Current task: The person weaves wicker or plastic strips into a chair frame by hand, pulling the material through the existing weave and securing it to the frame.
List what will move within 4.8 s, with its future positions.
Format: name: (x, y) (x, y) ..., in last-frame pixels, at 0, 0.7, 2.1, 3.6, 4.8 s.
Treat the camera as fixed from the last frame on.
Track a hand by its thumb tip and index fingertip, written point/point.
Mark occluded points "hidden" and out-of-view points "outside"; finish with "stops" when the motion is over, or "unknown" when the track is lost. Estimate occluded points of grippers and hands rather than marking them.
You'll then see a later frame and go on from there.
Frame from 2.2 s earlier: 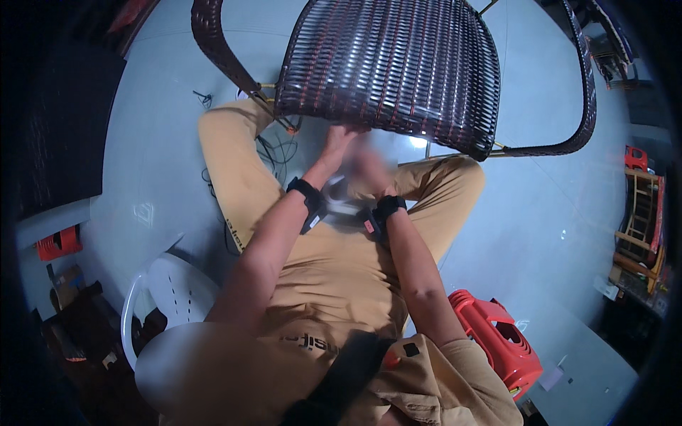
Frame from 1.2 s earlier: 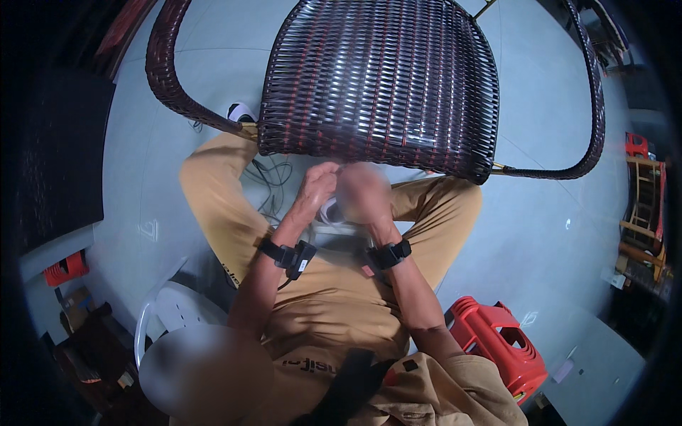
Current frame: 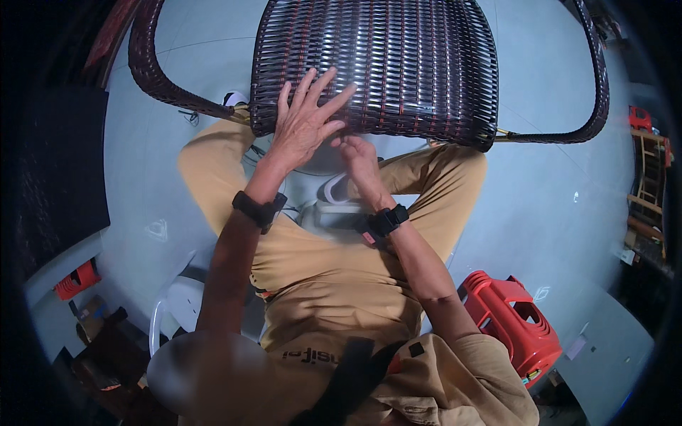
dark brown wicker chair with gold metal frame: (375, 66) (375, 64) (377, 52) stops
left hand: (339, 121)/(352, 89) (335, 124)/(350, 91) (342, 144)/(345, 150) (331, 145)/(341, 148) (334, 142)/(341, 142)
right hand: (343, 146)/(335, 145) (340, 152)/(342, 152) (344, 178)/(339, 184) (333, 142)/(332, 135) (325, 135)/(331, 125)

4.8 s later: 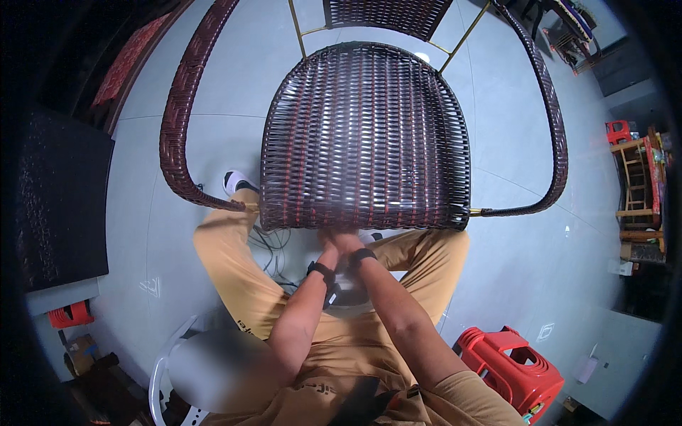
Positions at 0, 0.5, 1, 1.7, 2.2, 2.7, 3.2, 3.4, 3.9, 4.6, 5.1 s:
dark brown wicker chair with gold metal frame: (365, 141) (365, 141) (365, 141) (365, 162) (361, 168) (363, 174) (364, 167) (362, 159) (365, 151) (366, 144) (369, 112)
left hand: (331, 226)/(337, 226) (331, 226)/(336, 225) (337, 214)/(336, 213) (324, 210)/(336, 199) (306, 201)/(328, 196) (317, 207)/(316, 197) (323, 202)/(334, 195) (315, 196)/(328, 190) (331, 228)/(338, 202) (326, 215)/(336, 195) (329, 152)/(342, 141)
right hand: (323, 221)/(328, 210) (320, 226)/(327, 212) (347, 231)/(343, 234) (372, 215)/(371, 207) (378, 204)/(378, 198) (377, 213)/(377, 207) (367, 228)/(365, 220) (363, 232)/(361, 228) (419, 221)/(412, 211) (421, 205)/(410, 198) (458, 145)/(440, 143)

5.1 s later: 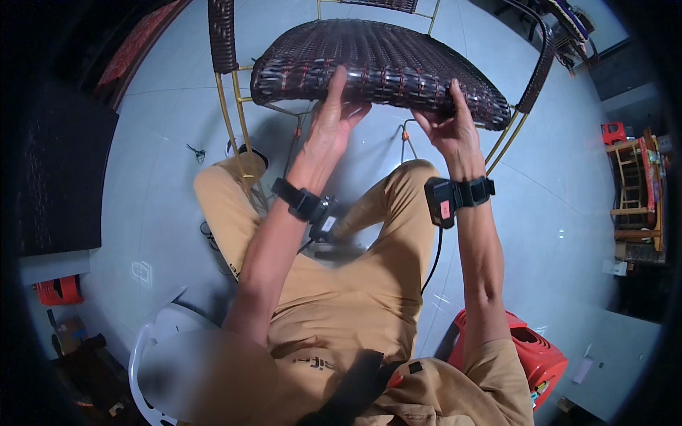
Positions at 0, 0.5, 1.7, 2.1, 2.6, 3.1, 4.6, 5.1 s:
dark brown wicker chair with gold metal frame: (375, 66) (386, 54) (382, 56) (395, 64) (385, 60) (388, 61) (384, 64) (381, 56)
dark plastic weaving strip: hidden hidden hidden (366, 95) (344, 108) (360, 119) (364, 108) (359, 111)
left hand: (344, 71)/(352, 76) (348, 56)/(359, 56) (332, 79)/(323, 85) (349, 89)/(355, 82) (315, 102)/(316, 97) (347, 87)/(351, 84) (347, 82)/(352, 69) (357, 71)/(364, 57)
right hand: (455, 82)/(439, 85) (455, 58)/(435, 67) (457, 63)/(443, 72) (453, 62)/(441, 70) (457, 62)/(442, 71) (455, 64)/(442, 74) (455, 64)/(438, 71) (455, 61)/(437, 69)

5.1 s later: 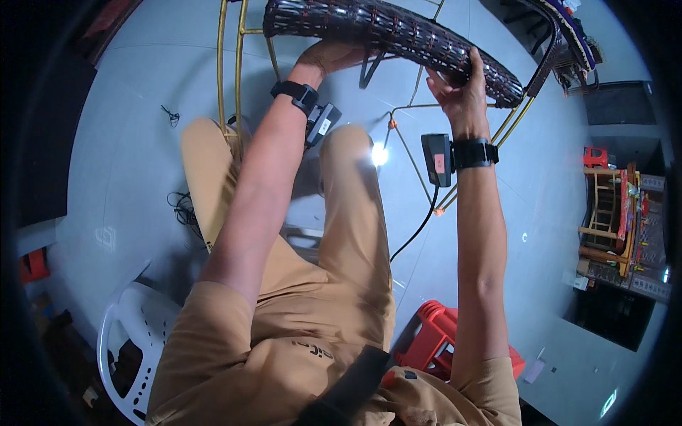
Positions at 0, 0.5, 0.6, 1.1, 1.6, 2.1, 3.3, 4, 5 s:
left hand: (373, 39)/(382, 27) (355, 25)/(362, 16) (346, 17)/(356, 11) (342, 5)/(357, 4) outside/(341, 0) (351, 27)/(353, 14) (320, 3)/(348, 0) (351, 30)/(357, 10) (339, 39)/(343, 15)
right hand: (474, 53)/(450, 57) (473, 53)/(451, 59) (474, 52)/(450, 57) (475, 54)/(448, 58) (473, 55)/(449, 60) (471, 55)/(448, 62) (421, 79)/(420, 78) (389, 55)/(399, 57) (393, 57)/(394, 61)

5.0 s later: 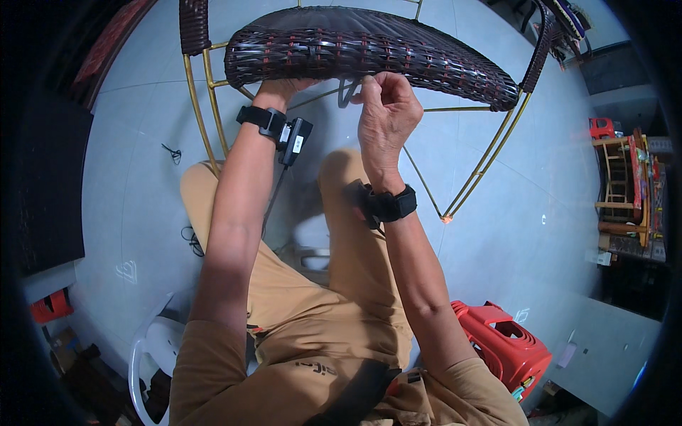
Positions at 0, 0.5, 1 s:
left hand: (316, 64)/(317, 36) (325, 65)/(320, 37) (330, 70)/(327, 39)
right hand: (371, 79)/(373, 83) (372, 92)/(374, 97) (371, 91)/(373, 94)

